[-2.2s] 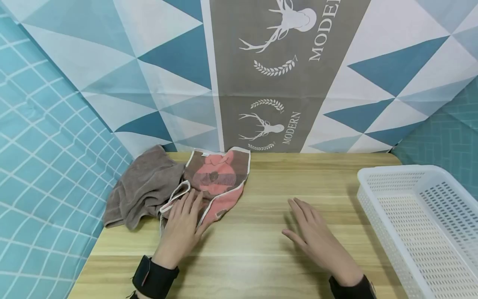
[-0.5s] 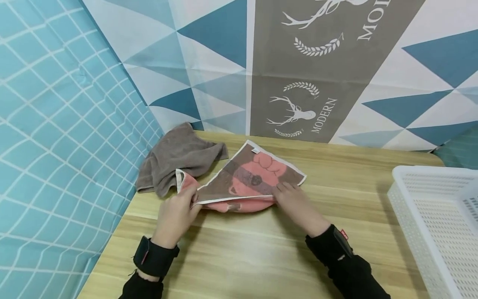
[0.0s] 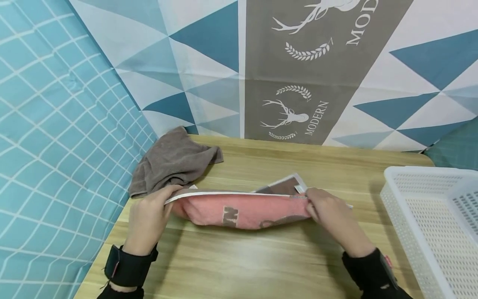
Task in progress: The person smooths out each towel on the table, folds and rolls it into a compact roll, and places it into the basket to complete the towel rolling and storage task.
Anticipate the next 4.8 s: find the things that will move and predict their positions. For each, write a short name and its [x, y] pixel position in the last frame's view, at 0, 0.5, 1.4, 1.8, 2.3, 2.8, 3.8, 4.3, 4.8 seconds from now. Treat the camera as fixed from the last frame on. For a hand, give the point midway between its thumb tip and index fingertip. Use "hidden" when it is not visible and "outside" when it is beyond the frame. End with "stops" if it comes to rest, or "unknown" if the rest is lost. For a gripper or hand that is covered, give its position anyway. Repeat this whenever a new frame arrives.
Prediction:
pink and brown bear towel: [243, 208] [254, 220] [279, 236] [277, 224] [279, 223] [278, 223] [277, 223] [278, 218] [277, 211]
left hand: [172, 193] [163, 198] [187, 187] [193, 167] [203, 237] [199, 240] [197, 243] [186, 236] [182, 218]
right hand: [310, 206] [349, 229] [347, 215] [341, 182] [328, 238] [348, 252] [358, 261] [367, 247] [376, 242]

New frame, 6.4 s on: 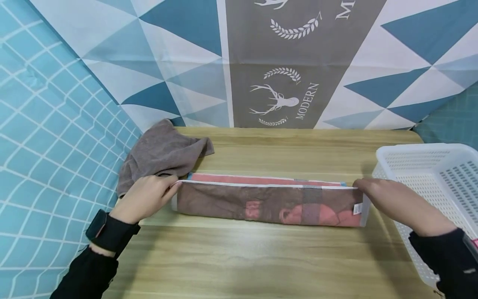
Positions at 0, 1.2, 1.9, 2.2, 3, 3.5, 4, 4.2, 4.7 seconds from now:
left hand: [168, 191] [181, 176] [197, 208] [194, 210] [179, 209] [180, 213] [177, 213] [177, 214] [182, 217]
right hand: [361, 194] [341, 180] [310, 203] [317, 202] [255, 202] [193, 197] [176, 203] [178, 205] [188, 191]

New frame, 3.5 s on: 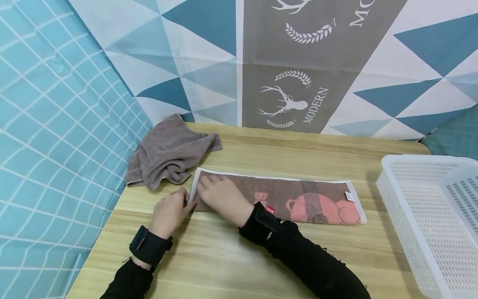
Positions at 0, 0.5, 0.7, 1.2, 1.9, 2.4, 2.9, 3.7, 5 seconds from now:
left hand: [185, 204] [182, 204] [182, 205] [187, 208] [206, 205] [202, 203] [205, 207] [218, 206] [216, 202]
right hand: [199, 190] [182, 195] [184, 197] [194, 185] [211, 183] [210, 182] [207, 187] [214, 180] [211, 176]

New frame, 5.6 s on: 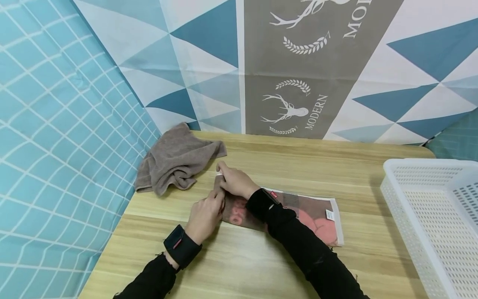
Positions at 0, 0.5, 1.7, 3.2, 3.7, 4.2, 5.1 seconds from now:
pink and brown bear towel: [276, 209] [272, 214] [264, 214] [262, 218] [253, 226] [253, 226] [241, 226]
left hand: [215, 205] [220, 204] [216, 211] [221, 215] [213, 206] [210, 210] [208, 206]
right hand: [213, 176] [224, 184] [226, 184] [224, 190] [221, 189] [227, 197] [229, 194]

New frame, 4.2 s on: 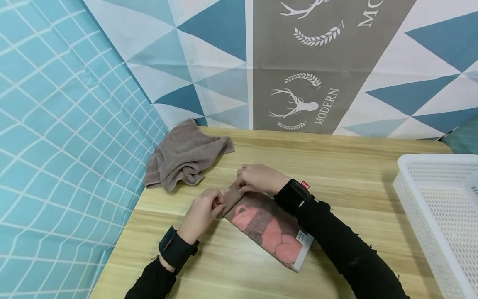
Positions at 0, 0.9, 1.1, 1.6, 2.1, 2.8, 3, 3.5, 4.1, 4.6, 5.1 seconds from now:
pink and brown bear towel: [261, 223] [250, 223] [250, 223] [251, 221] [256, 219] [254, 218] [248, 214] [248, 217] [246, 216] [244, 212] [238, 203]
left hand: [218, 207] [216, 202] [219, 201] [225, 202] [228, 201] [229, 200] [226, 198] [228, 200] [228, 206] [227, 207] [229, 197]
right hand: [236, 194] [237, 191] [238, 190] [244, 190] [248, 192] [246, 193] [247, 191] [249, 200] [245, 199] [244, 205] [233, 198]

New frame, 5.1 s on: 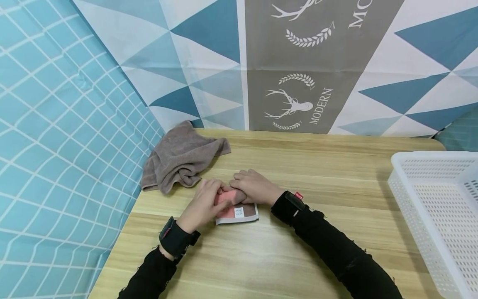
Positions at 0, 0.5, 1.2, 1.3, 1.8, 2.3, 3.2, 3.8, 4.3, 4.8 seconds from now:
pink and brown bear towel: [235, 203] [233, 204] [231, 207] [231, 208] [233, 208] [238, 209] [306, 189] [379, 187] [443, 208] outside
left hand: [225, 198] [223, 202] [225, 213] [226, 213] [228, 211] [230, 212] [296, 191] [358, 193] [417, 212] outside
right hand: [229, 199] [232, 201] [226, 208] [226, 209] [226, 209] [234, 216] [306, 191] [381, 191] [446, 212] outside

